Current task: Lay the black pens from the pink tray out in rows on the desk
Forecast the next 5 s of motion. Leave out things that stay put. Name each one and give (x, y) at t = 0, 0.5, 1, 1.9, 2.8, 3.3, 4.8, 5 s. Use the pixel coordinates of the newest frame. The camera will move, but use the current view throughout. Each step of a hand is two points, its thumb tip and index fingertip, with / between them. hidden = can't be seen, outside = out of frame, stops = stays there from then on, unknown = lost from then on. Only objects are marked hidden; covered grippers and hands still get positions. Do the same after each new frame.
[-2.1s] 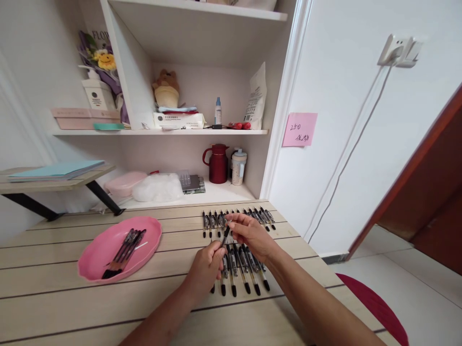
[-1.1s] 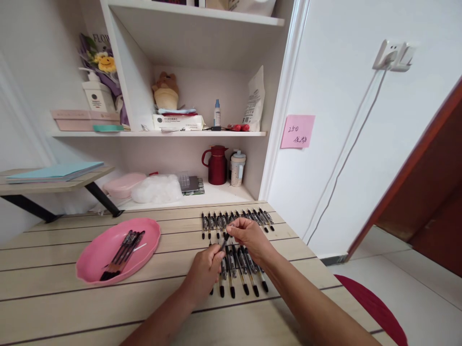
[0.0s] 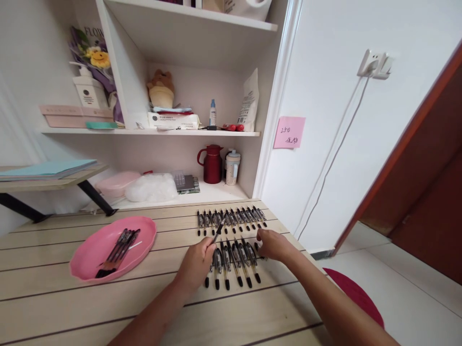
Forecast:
black pen: (215, 236) (219, 238) (216, 234) (148, 220) (129, 246) stops
black pen: (253, 265) (253, 265) (253, 265) (253, 265) (248, 249) (209, 248) (227, 247) (227, 246)
clear and black pen cap: (258, 248) (236, 209) (225, 217) (153, 212) hidden hidden hidden hidden
left hand: (216, 247)/(215, 257) (220, 248)/(219, 260) (217, 245)/(215, 257) (149, 229)/(147, 233) (229, 248)/(229, 253) (213, 241)/(214, 245) (231, 256)/(234, 259) (229, 255)/(234, 257)
right hand: (265, 251)/(259, 244) (236, 210)/(236, 210) (223, 218)/(229, 220) (227, 219)/(226, 221) (255, 262)/(262, 273) (257, 251)/(256, 248) (233, 224)/(237, 227) (234, 223)/(232, 223)

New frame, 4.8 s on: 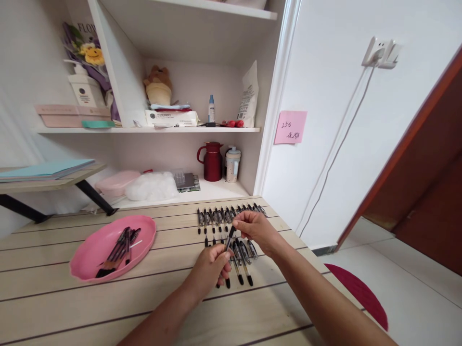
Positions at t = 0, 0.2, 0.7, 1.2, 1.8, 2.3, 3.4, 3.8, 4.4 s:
clear and black pen cap: (252, 249) (252, 249) (252, 249) hidden hidden hidden (252, 213) (242, 220) (234, 228)
left hand: (231, 254)/(235, 257) (229, 253)/(234, 255) (230, 254)/(232, 259) (223, 246)/(227, 251) (220, 247)/(223, 256) (220, 246)/(223, 255) (223, 252)/(224, 262) (222, 251)/(222, 261) (222, 250)/(226, 256)
right hand: (233, 222)/(237, 225) (233, 221)/(231, 221) (232, 226)/(235, 225) (234, 222)/(236, 223) (234, 224)/(237, 226) (236, 225)/(234, 223) (251, 213)/(250, 212) (241, 222)/(241, 220) (231, 229)/(231, 229)

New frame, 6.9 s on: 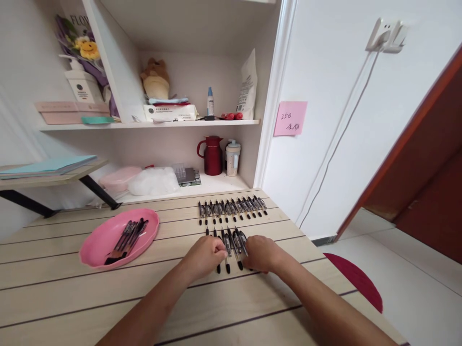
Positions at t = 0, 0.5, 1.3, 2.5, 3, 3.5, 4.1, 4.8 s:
black pen: (243, 248) (216, 237) (210, 220) (214, 219) stops
left hand: (226, 255)/(227, 261) (217, 227)/(219, 231) (211, 226)/(215, 229) (215, 228)/(216, 235) (216, 229)/(218, 238) (218, 230)/(224, 233) stops
right hand: (253, 261)/(255, 265) (236, 239)/(241, 246) (235, 204)/(234, 203) (224, 208)/(222, 201) (223, 209)/(222, 209) (226, 207)/(224, 205) (223, 210)/(223, 208) (223, 209)/(226, 210)

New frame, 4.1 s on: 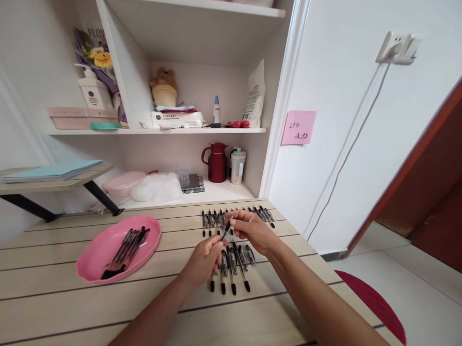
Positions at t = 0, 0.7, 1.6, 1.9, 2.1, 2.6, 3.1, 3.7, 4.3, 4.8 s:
black pen: (224, 235) (224, 236) (223, 236) (224, 238) (224, 238) (222, 239) (221, 236) (122, 239) (123, 247) (123, 247)
black pen: (243, 272) (243, 272) (243, 272) (243, 272) (243, 272) (243, 272) (243, 272) (243, 272) (241, 269) (215, 249)
clear and black pen cap: (250, 255) (250, 255) (250, 255) (242, 223) (246, 209) (232, 221) (229, 222) (128, 229) hidden hidden
left hand: (224, 244)/(229, 247) (223, 244)/(228, 249) (223, 244)/(227, 250) (223, 246)/(228, 253) (223, 245)/(227, 252) (222, 246)/(227, 253) (223, 244)/(224, 256) (130, 242)/(125, 248) (214, 245)/(214, 251) (223, 244)/(222, 251)
right hand: (230, 223)/(229, 221) (231, 222)/(232, 223) (251, 249)/(249, 243) (245, 234)/(246, 233) (245, 208)/(246, 210) (230, 222)/(231, 221) (225, 223)/(227, 223) (225, 225)/(226, 230) (244, 279)/(255, 287) (237, 255)/(241, 263)

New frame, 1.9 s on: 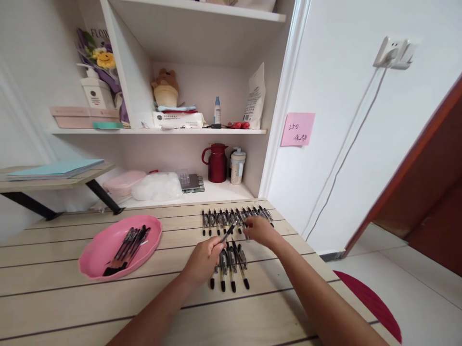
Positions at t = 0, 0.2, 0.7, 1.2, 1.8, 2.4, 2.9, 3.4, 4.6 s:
black pen: (224, 236) (224, 237) (223, 237) (222, 234) (124, 237) (125, 244) stops
black pen: (242, 269) (242, 269) (242, 269) (242, 269) (242, 269) (241, 267) (215, 247) (215, 249) (226, 241)
clear and black pen cap: (242, 222) (246, 208) (232, 219) (230, 221) (130, 227) hidden hidden hidden hidden
left hand: (224, 244)/(228, 251) (223, 243)/(227, 250) (222, 245)/(227, 251) (223, 242)/(224, 254) (132, 240)/(127, 246) (215, 243)/(215, 248) (223, 242)/(222, 249) (220, 240)/(220, 247) (227, 254)/(229, 261)
right hand: (245, 233)/(246, 232) (245, 207)/(246, 209) (230, 221)/(231, 220) (225, 221)/(227, 222) (225, 223)/(226, 229) (244, 276)/(254, 284) (237, 253)/(241, 261) (257, 268)/(250, 256) (228, 219)/(233, 224)

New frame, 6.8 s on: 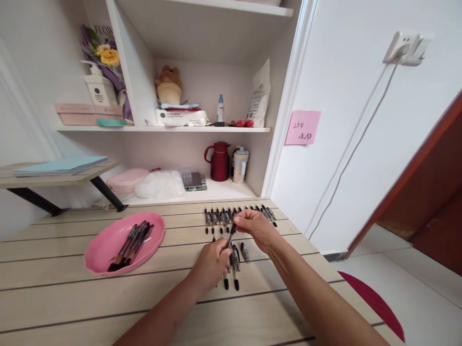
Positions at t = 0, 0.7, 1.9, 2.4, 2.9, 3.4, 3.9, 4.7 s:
black pen: (230, 238) (232, 241) (228, 235) (226, 231) stops
left hand: (231, 252)/(232, 258) (237, 251)/(238, 256) (228, 239)/(234, 242) (226, 237)/(231, 240) (227, 238)/(231, 236) (226, 237)/(230, 241) stops
right hand: (235, 220)/(237, 221) (236, 218)/(235, 220) (237, 213)/(234, 213) (233, 213)/(231, 217) (235, 213)/(237, 217) (235, 209)/(233, 212) (234, 211)/(231, 203) (235, 207)/(234, 213)

